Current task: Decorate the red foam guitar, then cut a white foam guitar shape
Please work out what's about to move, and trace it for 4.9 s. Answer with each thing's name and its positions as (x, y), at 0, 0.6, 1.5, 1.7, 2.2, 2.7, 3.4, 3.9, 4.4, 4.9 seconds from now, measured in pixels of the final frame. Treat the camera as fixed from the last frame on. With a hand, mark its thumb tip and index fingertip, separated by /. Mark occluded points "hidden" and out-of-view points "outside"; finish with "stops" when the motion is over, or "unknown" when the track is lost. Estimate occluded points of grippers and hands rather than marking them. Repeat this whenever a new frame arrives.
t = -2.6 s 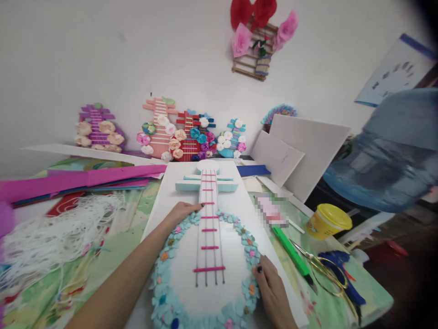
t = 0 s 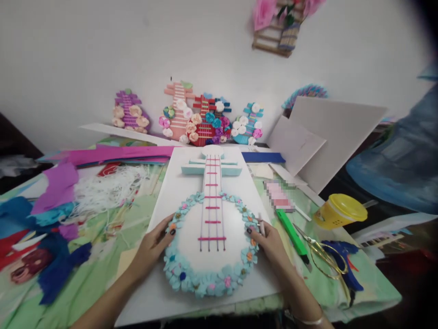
white marker pen: (262, 227) (266, 223) (264, 222) (264, 224) (264, 223) (263, 228) (266, 229) (244, 236) (244, 221) (241, 236)
left hand: (173, 227)/(175, 213) (177, 240)/(175, 221) (174, 241)/(171, 229) (174, 240)/(171, 230) (173, 241)/(172, 230) (174, 240)/(172, 231) (174, 237)/(174, 228) (209, 234)/(225, 214) (214, 226)/(221, 227) (217, 215)/(226, 205)
right hand: (249, 228)/(248, 223) (250, 230)/(248, 227) (250, 231)/(249, 231) (250, 231)/(249, 231) (250, 230)/(249, 234) (250, 231)/(257, 241) (252, 231)/(258, 243) (252, 239)/(242, 234) (250, 234)/(244, 219) (233, 217)/(238, 228)

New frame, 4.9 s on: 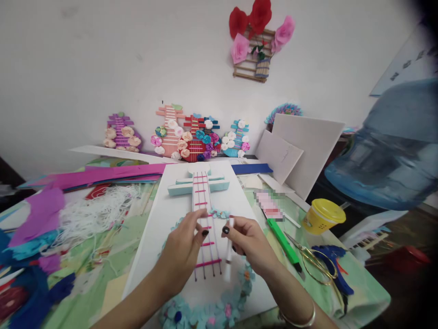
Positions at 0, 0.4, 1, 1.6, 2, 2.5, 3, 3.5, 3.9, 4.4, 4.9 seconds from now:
white marker pen: (229, 249) (243, 238) (246, 218) (239, 184) (219, 191) (218, 193) (217, 195) (220, 205) (223, 207) (218, 192) (217, 193)
left hand: (206, 230)/(215, 219) (222, 242)/(218, 267) (227, 230)/(216, 249) (202, 208)/(205, 207) (202, 205)/(207, 198) stops
right hand: (221, 230)/(227, 241) (234, 221)/(245, 236) (238, 206)/(249, 219) (236, 183)/(236, 185) (223, 190)/(222, 192) (220, 193)/(219, 194) (218, 197)/(218, 197) (222, 204)/(221, 207) (224, 205)/(224, 208) (220, 190)/(221, 194) (216, 193)/(218, 196)

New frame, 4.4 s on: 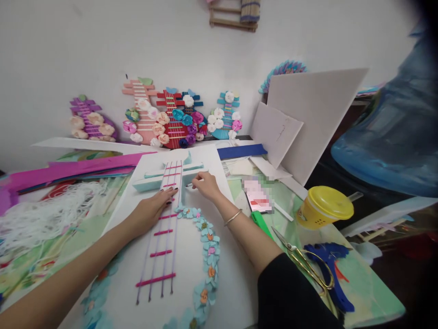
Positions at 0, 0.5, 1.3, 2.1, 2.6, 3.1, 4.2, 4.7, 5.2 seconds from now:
white marker pen: (192, 184) (191, 185) (196, 206) (223, 232) (233, 281) outside outside outside hidden
right hand: (195, 181)/(196, 185) (191, 185)/(193, 188) (197, 204)/(199, 207) (224, 229)/(226, 232) (234, 279)/(233, 286) outside outside outside unknown

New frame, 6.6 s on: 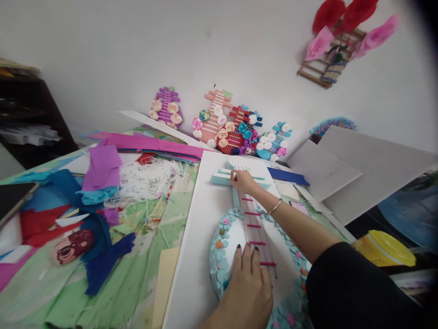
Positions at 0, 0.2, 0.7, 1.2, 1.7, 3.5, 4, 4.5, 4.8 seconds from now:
right hand: (233, 182)/(231, 182) (227, 182)/(229, 181) (227, 188)/(230, 186) (233, 195)/(232, 196) (233, 200)/(232, 202) (208, 217)/(209, 219) (189, 252)/(184, 253) (190, 289)/(187, 296) (229, 263)/(240, 245)

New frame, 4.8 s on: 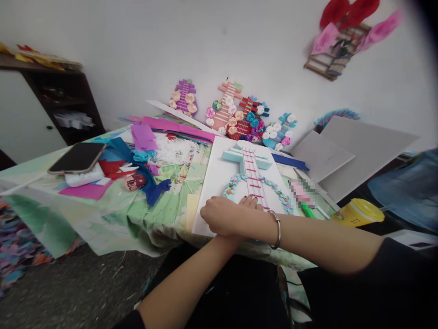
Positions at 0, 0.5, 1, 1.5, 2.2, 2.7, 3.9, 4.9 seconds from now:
white marker pen: hidden hidden (345, 237) (224, 240) (232, 249) (258, 270) (331, 282) (300, 255)
left hand: (257, 215)/(260, 204) (254, 212)/(256, 204) (257, 204)/(254, 206) (256, 200)/(249, 204) (252, 199)/(248, 205) (253, 198)/(248, 203) (252, 195)/(245, 202) (263, 199)/(253, 202)
right hand: (236, 207)/(244, 197) (236, 209)/(245, 198) (308, 212)/(302, 220) (224, 241)/(218, 230) (232, 248)/(227, 236) (257, 272)/(250, 257) (327, 276)/(316, 266) (300, 257)/(297, 254)

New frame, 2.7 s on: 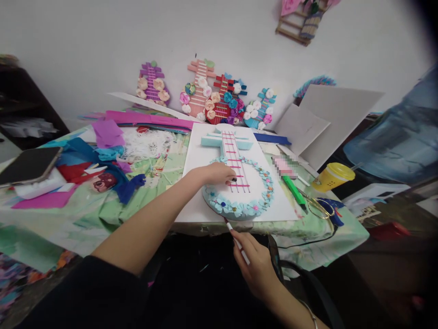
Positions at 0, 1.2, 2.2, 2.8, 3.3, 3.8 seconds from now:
white marker pen: (237, 242) (304, 239) (278, 223) (286, 201) (282, 189) (286, 211)
left hand: (232, 178)/(228, 184) (230, 176)/(225, 183) (241, 178)/(233, 182) stops
right hand: (237, 244)/(229, 232) (300, 235)/(292, 229) (278, 224)/(276, 222) (287, 200)/(287, 201) (282, 186)/(283, 188) (283, 207)/(287, 211)

